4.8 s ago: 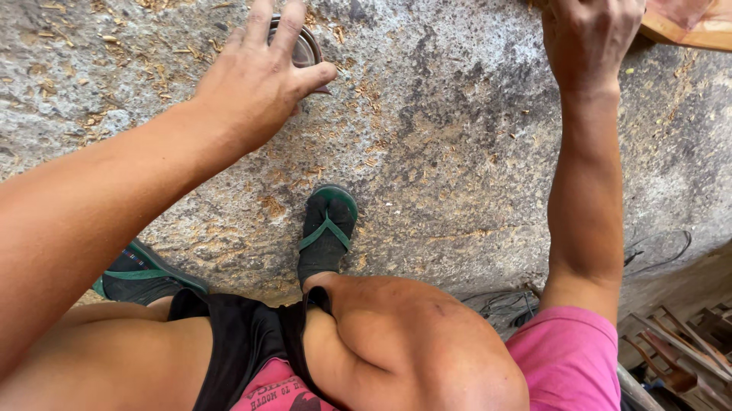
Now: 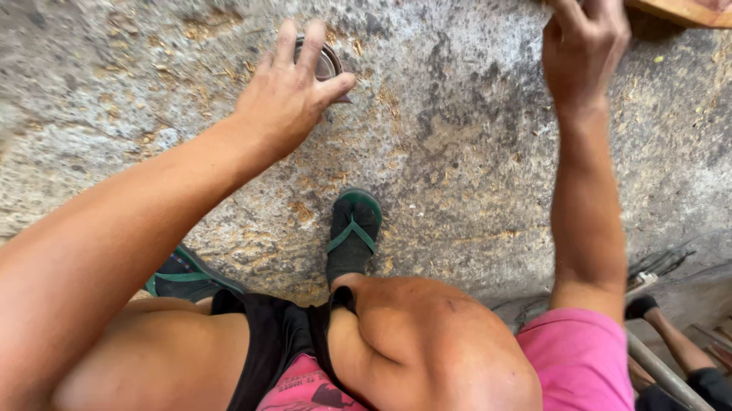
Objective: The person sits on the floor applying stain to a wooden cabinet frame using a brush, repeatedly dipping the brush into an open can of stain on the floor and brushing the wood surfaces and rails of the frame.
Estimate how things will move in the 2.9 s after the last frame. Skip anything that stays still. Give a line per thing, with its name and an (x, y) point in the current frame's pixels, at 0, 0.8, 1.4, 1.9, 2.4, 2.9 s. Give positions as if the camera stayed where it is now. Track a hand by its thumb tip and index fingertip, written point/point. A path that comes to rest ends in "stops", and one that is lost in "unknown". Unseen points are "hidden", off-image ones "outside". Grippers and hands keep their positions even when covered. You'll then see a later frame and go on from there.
small tin can with yellow and brown label: (317, 65) (311, 64) (283, 73) (283, 69) (228, 42) (235, 39)
round metal can lid: (316, 65) (309, 64) (282, 71) (281, 66) (224, 41) (233, 38)
thin metal knife blade: hidden outside outside outside (414, 80) (410, 61)
left hand: (323, 94)/(349, 79) (307, 102)/(346, 69) (285, 107)/(321, 70) (280, 108)/(318, 66) (248, 94)/(257, 23) (229, 68)/(259, 15)

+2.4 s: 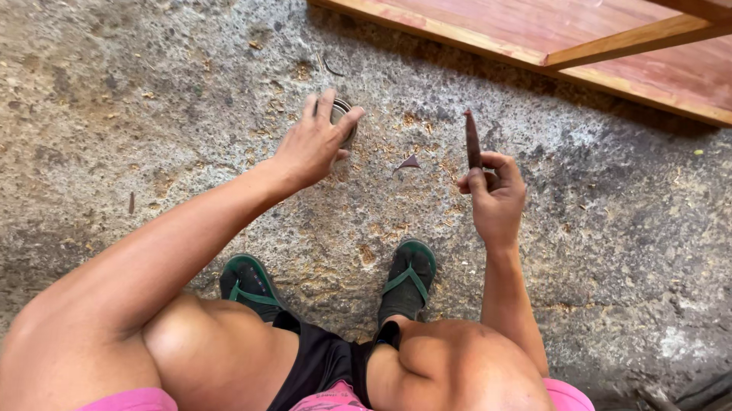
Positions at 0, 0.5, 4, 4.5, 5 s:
left hand: (344, 155)/(362, 109) (333, 138)/(362, 105) (343, 162)/(347, 107) stops
right hand: (474, 167)/(479, 157) (469, 152)/(477, 135) (418, 38)/(407, 46) unknown

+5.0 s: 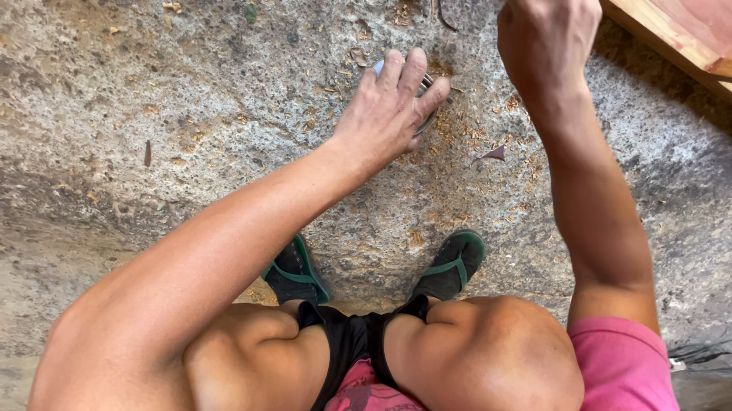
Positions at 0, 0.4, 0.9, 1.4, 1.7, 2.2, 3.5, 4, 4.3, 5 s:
small tin can with yellow and brown label: (409, 94) (386, 93) (444, 114) (443, 125) (443, 128) (447, 126) (479, 126) (489, 126) stops
thin metal knife blade: hidden (634, 147) outside outside outside outside (616, 111) outside outside outside
left hand: (416, 135)/(444, 77) (389, 128)/(410, 76) (432, 153)/(470, 102) (419, 163)/(471, 114) (422, 160)/(470, 115) (428, 162)/(475, 118) (456, 156)/(513, 125) (468, 158)/(514, 128) (470, 161)/(515, 131) (469, 166)/(515, 129)

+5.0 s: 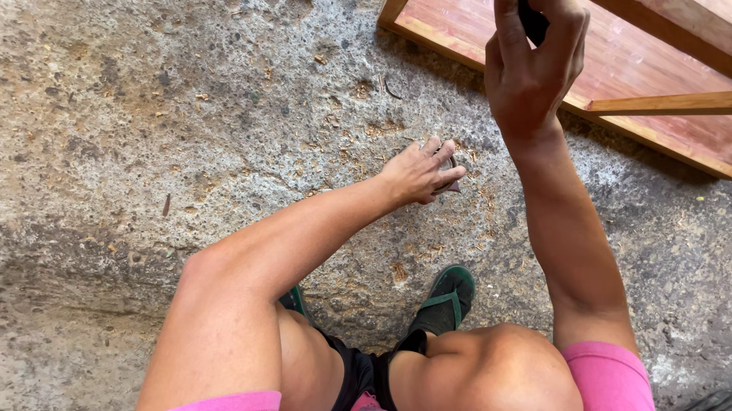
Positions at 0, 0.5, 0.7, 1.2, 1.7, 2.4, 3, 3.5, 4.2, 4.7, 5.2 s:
small tin can with yellow and brown label: (445, 167) (445, 168) (445, 169) (445, 169) (445, 171) (439, 173) (435, 174) (457, 175) (449, 170) (418, 158) (401, 158)
round metal can lid: hidden hidden hidden hidden hidden hidden (414, 167) (436, 168) (428, 164) hidden hidden
thin metal knife blade: (531, 19) (518, 21) (523, 23) (529, 23) (510, 31) (475, 66) (493, 187) (472, 184) (520, 207) (534, 188) (522, 162)
left hand: (435, 203)/(465, 169) (435, 203)/(465, 169) (434, 199)/(463, 169) (432, 204)/(463, 170) (432, 203)/(462, 169) (434, 201)/(462, 170) (418, 202)/(438, 149) (442, 200)/(458, 149) (426, 194)/(460, 151) (412, 178)/(438, 162) (388, 184)/(411, 152)
right hand: (511, 13)/outside (503, 18)/outside (502, 17)/outside (500, 5)/outside (493, 23)/outside (490, 91)/(489, 71) (504, 207)/(507, 186) (489, 198)/(485, 189) (519, 221)/(524, 205) (529, 203)/(540, 187) (517, 167)/(523, 153)

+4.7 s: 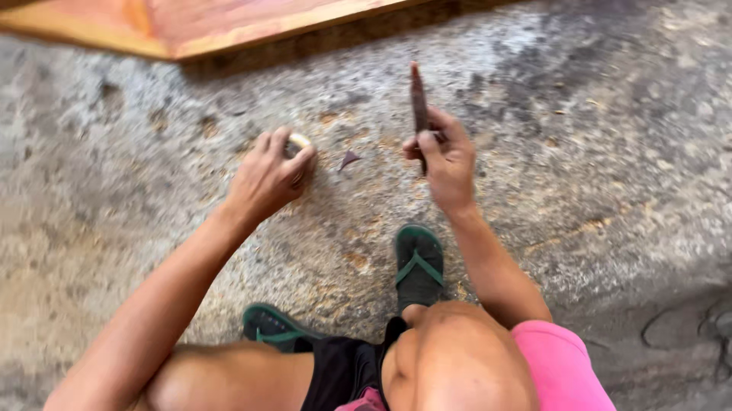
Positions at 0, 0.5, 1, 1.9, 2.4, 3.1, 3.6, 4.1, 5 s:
small tin can with yellow and brown label: (296, 154) (293, 158) (372, 82) stops
thin metal knife blade: (420, 114) (417, 85) (464, 80) (492, 15) (472, 7) (467, 8) (465, 3) (470, 4) (545, 12)
left hand: (307, 173)/(315, 147) (298, 188)/(297, 148) (367, 111)/(371, 72) (376, 95)/(376, 71) (370, 96)/(370, 74) (372, 97)/(369, 75) (376, 93)/(367, 71) (378, 92)/(368, 71) (373, 95)/(369, 70)
right hand: (424, 133)/(426, 109) (414, 94)/(413, 73) (458, 89)/(467, 72) (479, 23)/(491, 11) (464, 16)/(475, 6) (462, 15)/(477, 7) (461, 11)/(473, 1) (464, 13)/(476, 0) (556, 14)/(569, 2)

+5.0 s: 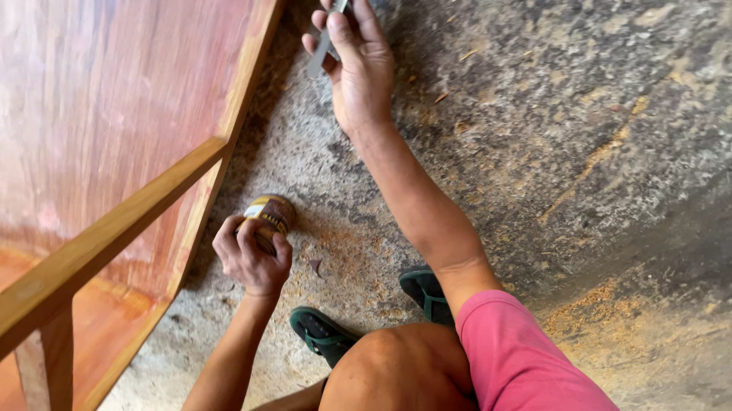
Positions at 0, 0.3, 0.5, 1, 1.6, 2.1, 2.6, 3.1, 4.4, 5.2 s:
small tin can with yellow and brown label: (269, 218) (268, 218) (268, 218) (273, 246) (273, 245) (274, 246) (273, 246) (274, 246) (275, 245) (298, 223)
thin metal knife blade: (328, 32) (314, 92) (293, 123) (260, 117) (260, 119) (258, 115) (254, 117) (257, 125) (295, 150) (264, 145)
left hand: (278, 230)/(257, 219) (278, 229)/(258, 220) (277, 229)/(257, 218) (287, 264)/(270, 249) (287, 263)/(270, 250) (286, 264)/(269, 251) (285, 263)/(269, 251) (286, 264)/(269, 250) (286, 259)/(268, 245) (305, 232)/(287, 216)
right hand: (339, 22)/outside (309, 119)/(308, 85) (290, 145)/(289, 114) (258, 143)/(265, 109) (251, 146)/(261, 113) (252, 144)/(259, 110) (252, 146)/(259, 110) (251, 146)/(262, 111) (304, 185)/(299, 153) (292, 167)/(276, 150)

